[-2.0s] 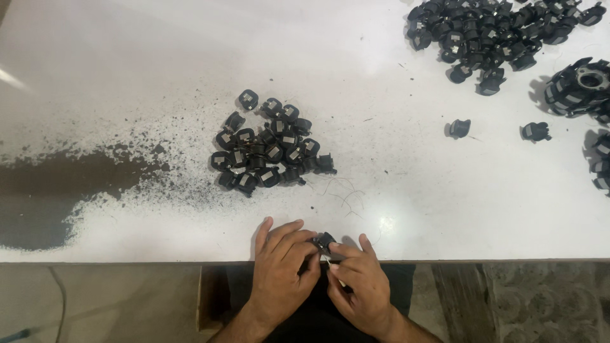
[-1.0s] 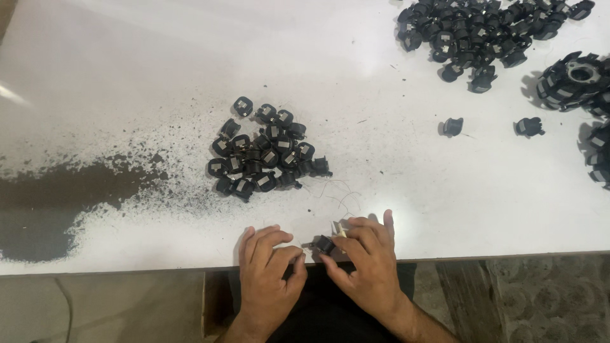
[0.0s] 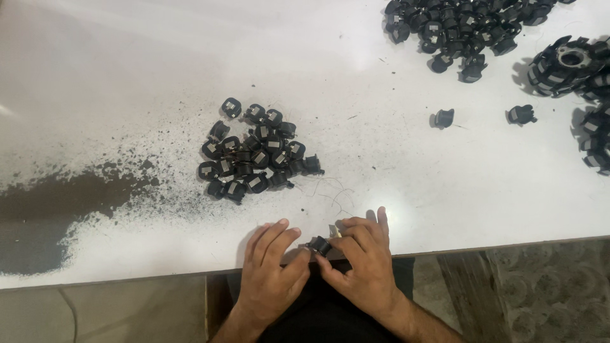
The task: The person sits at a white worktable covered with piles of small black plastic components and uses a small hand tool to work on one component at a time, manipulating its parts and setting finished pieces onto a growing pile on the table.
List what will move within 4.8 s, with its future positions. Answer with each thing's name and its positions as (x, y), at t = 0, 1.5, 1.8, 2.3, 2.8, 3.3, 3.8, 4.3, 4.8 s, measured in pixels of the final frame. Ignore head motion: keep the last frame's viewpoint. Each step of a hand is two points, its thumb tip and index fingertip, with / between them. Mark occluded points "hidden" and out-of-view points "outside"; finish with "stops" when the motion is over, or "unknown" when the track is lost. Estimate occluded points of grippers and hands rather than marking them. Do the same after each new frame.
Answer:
small craft knife: (336, 232) (337, 274) (375, 236) (392, 208) (396, 206) (358, 208) (354, 216) (355, 263) (351, 267)
black plastic bobbin: (319, 246) (318, 249) (358, 214) (473, 127) stops
black plastic bobbin: (312, 165) (312, 165) (312, 165) (312, 165) (333, 159) (340, 231) (338, 233) stops
left hand: (306, 259)/(307, 252) (312, 262)/(307, 258) (327, 233)/(313, 219) (332, 173)/(320, 153) (335, 166)/(334, 147) (333, 243)/(337, 223) (326, 251)/(327, 239) (326, 254)/(326, 244) (331, 255)/(330, 247)
right hand: (321, 260)/(331, 242) (330, 272)/(331, 266) (366, 233)/(370, 225) (394, 224)/(389, 216) (397, 220)/(390, 213) (346, 246)/(349, 216) (340, 247)/(350, 227) (344, 258)/(349, 250) (339, 261)/(342, 254)

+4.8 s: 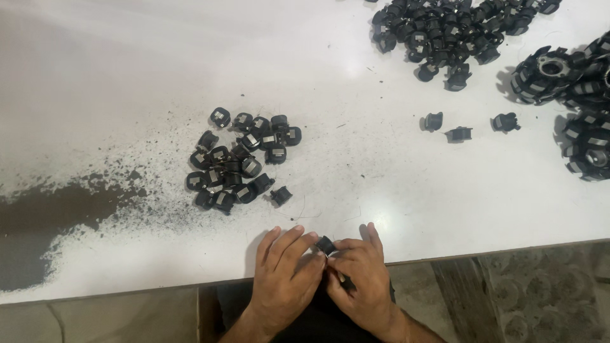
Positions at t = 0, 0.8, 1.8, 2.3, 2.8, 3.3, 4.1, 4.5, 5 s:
small craft knife: (341, 276) (339, 278) (339, 221) (336, 234) (337, 237) (338, 279) (399, 234) (360, 241) (320, 223)
black plastic bobbin: (325, 246) (324, 246) (320, 242) (322, 251) (322, 253) (322, 250) (370, 199) stops
black plastic bobbin: (280, 195) (280, 195) (280, 195) (280, 195) (280, 195) (280, 195) (280, 195) (280, 195) (255, 245)
left hand: (321, 264)/(320, 256) (316, 263)/(316, 257) (313, 254)/(309, 229) (308, 262)/(307, 254) (312, 258)/(309, 249) (311, 263)/(304, 258) (316, 254)/(313, 253) (301, 254)/(288, 237) (262, 252)/(256, 231)
right hand: (330, 270)/(332, 263) (331, 270)/(332, 268) (332, 259)/(336, 231) (326, 267)/(329, 244) (327, 267)/(330, 246) (330, 277)/(334, 264) (382, 245)/(392, 237) (360, 248)/(363, 235) (313, 237)/(312, 223)

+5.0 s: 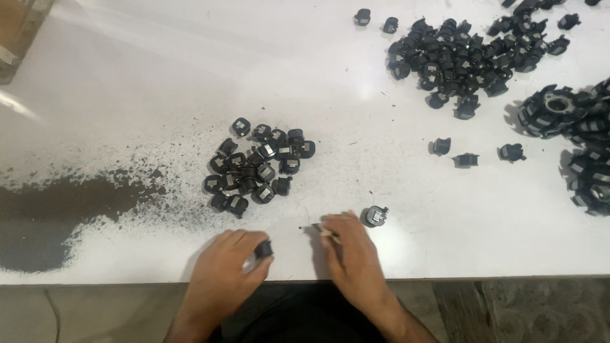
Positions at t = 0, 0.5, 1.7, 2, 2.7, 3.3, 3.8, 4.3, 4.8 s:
small craft knife: (327, 233) (365, 249) (337, 244) (341, 283) (333, 289) (332, 294) (329, 287) (325, 277) (333, 239)
black plastic bobbin: (263, 250) (294, 262) (318, 261) stops
left hand: (268, 258)/(264, 237) (301, 271)/(296, 242) (309, 293)/(300, 273) (319, 287)/(317, 270) (310, 276)/(309, 271) (308, 275)/(307, 266) (307, 275)/(312, 266) (307, 275)/(311, 266) (307, 266)/(305, 254)
right hand: (319, 247)/(319, 233) (365, 261)/(361, 255) (326, 277)/(330, 255) (339, 288)/(346, 278) (325, 287)/(326, 278) (323, 290)/(326, 285) (324, 287)/(323, 282) (323, 281)/(321, 274) (321, 272)/(326, 248)

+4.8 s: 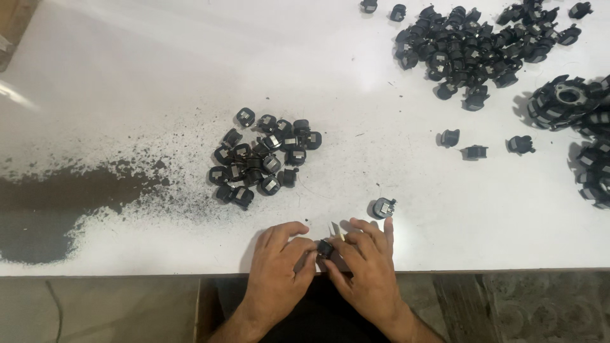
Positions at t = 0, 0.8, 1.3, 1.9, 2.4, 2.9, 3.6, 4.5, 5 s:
small craft knife: (339, 232) (341, 237) (341, 237) (340, 239) (340, 280) (400, 236) (328, 229) (329, 230) (339, 235)
black plastic bobbin: (325, 249) (326, 251) (326, 253) (326, 254) (329, 255) (387, 204) (430, 172) stops
black plastic bobbin: (242, 196) (242, 196) (242, 196) (242, 196) (242, 196) (242, 196) (291, 243) (316, 250) (321, 248)
left hand: (313, 258)/(311, 246) (308, 262)/(309, 251) (309, 261)/(310, 253) (308, 258)/(306, 251) (316, 266)/(311, 262) (303, 244)/(291, 239) (306, 242)/(298, 239) (312, 263)/(322, 237) (313, 283)/(305, 272)
right hand: (327, 264)/(332, 240) (326, 268)/(334, 246) (326, 268)/(334, 247) (328, 271)/(334, 248) (334, 279)/(337, 272) (384, 231)/(391, 225) (318, 275)/(321, 240) (321, 266)/(324, 238) (325, 262)/(335, 243)

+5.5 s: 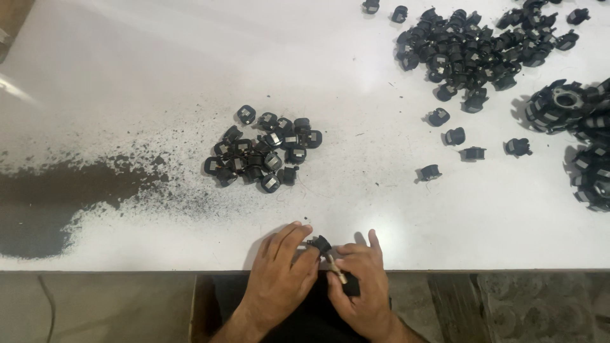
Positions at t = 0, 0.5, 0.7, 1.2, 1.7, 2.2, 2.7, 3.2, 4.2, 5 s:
small craft knife: (339, 272) (336, 273) (335, 274) (335, 275) (335, 275) (335, 274) (335, 275) (333, 277) (334, 229) (336, 234)
left hand: (316, 263)/(316, 250) (310, 257)/(307, 249) (311, 260)/(308, 250) (310, 259)/(310, 251) (306, 257)/(304, 248) (309, 258)/(308, 251) (311, 255)/(308, 252) (310, 258)/(309, 253) (305, 256)/(304, 248) (299, 260)/(295, 250)
right hand: (332, 272)/(340, 262) (325, 269)/(331, 260) (325, 269)/(331, 260) (324, 269)/(328, 261) (325, 270)/(327, 262) (325, 268)/(328, 261) (325, 267)/(327, 261) (324, 270)/(328, 266) (324, 257)/(330, 234) (322, 262)/(330, 241)

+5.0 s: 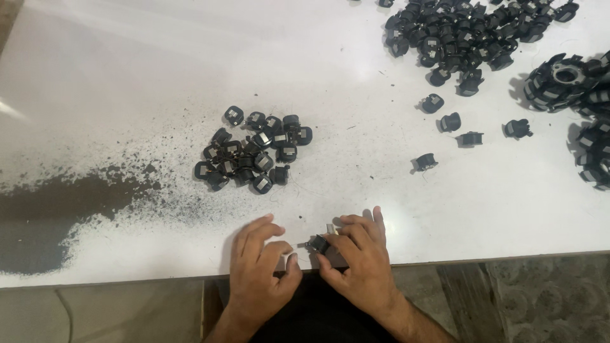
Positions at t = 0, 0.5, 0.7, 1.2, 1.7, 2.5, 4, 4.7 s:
small craft knife: (333, 231) (331, 231) (330, 232) (330, 233) (329, 233) (329, 233) (342, 271) (343, 273)
left hand: (296, 259)/(292, 250) (304, 252)/(304, 244) (304, 254)/(305, 246) (304, 256)/(303, 250) (301, 251)/(300, 244) (303, 252)/(299, 252) (323, 260)/(321, 239) (323, 260)/(320, 238)
right hand: (321, 260)/(327, 238) (321, 263)/(324, 239) (320, 263)/(323, 240) (318, 262)/(324, 243) (318, 265)/(321, 244) (322, 264)/(323, 242) (334, 269)/(338, 262) (335, 270)/(336, 263)

